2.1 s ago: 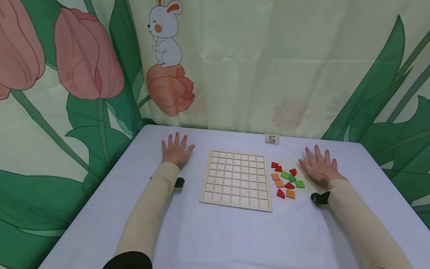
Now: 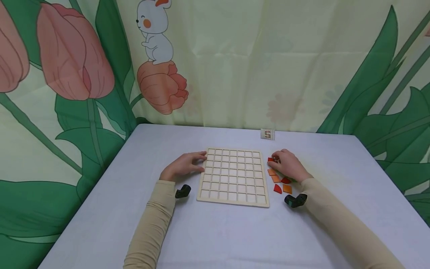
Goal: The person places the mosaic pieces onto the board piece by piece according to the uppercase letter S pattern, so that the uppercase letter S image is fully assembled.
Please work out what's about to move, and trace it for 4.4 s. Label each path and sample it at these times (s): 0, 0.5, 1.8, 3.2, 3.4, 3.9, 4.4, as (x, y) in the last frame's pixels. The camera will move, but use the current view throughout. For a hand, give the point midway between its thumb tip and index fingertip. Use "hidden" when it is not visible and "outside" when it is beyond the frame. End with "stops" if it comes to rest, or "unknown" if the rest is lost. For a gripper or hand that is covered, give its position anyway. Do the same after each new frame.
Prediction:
red quarter-circle tile: (271, 159) (271, 158) (261, 153) (244, 157) (241, 158) stops
right hand: (273, 162) (274, 160) (261, 156) (244, 160) stops

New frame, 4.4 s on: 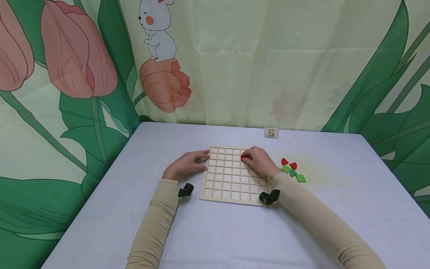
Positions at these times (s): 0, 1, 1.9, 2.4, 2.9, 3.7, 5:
orange square tile: (275, 171) (275, 171) (275, 171) (275, 171) (275, 170) (273, 163) (271, 160)
right hand: (244, 159) (245, 159) (291, 157) (288, 161) (274, 172) (274, 163) (273, 161)

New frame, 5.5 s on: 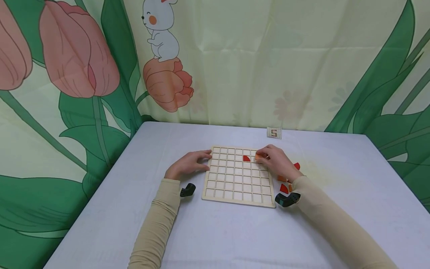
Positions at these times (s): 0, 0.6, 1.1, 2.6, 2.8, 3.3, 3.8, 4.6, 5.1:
orange square tile: (258, 157) (243, 158) (239, 158) stops
red quarter-circle tile: (297, 166) (297, 166) (297, 166) (297, 166) (297, 166) (297, 166) (295, 164) (289, 159) (280, 157)
right hand: (259, 157) (243, 158) (239, 157) (250, 153) (263, 153) (298, 163) (297, 165) (283, 161) (280, 159)

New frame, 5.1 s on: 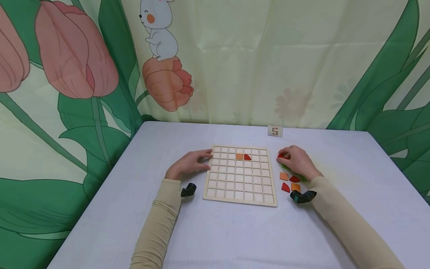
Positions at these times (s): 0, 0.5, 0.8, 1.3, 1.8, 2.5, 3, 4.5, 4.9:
red quarter-circle tile: (282, 155) (278, 156) (273, 152) (241, 153) (234, 155) stops
right hand: (281, 158) (279, 158) (273, 153) (243, 155) (234, 156) (233, 157) (234, 157) (297, 159) (300, 166)

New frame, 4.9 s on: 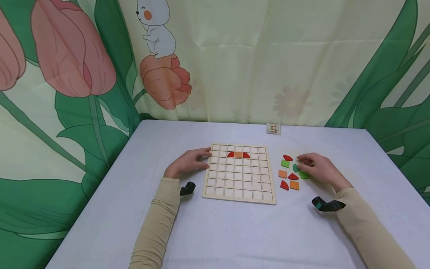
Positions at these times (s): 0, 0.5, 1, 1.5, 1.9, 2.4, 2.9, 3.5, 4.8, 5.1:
light green square tile: (285, 164) (285, 164) (284, 162) (283, 161) (283, 161) (283, 162) (282, 160) (252, 159) (230, 159) (229, 160)
right hand: (299, 163) (290, 164) (286, 163) (285, 163) (285, 162) (285, 163) (284, 161) (253, 160) (230, 161) (231, 161)

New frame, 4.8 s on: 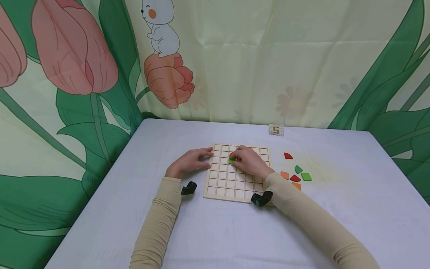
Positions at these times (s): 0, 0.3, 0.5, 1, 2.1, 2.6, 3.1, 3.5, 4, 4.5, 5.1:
dark green quarter-circle tile: (298, 169) (298, 169) (298, 169) (298, 169) (298, 169) (296, 167) (293, 164) (274, 159) (239, 167) (233, 167) (233, 166)
right hand: (233, 162) (233, 162) (233, 162) (242, 159) (308, 177) (299, 170) (296, 166) (277, 162) (242, 168) (235, 171) (235, 169)

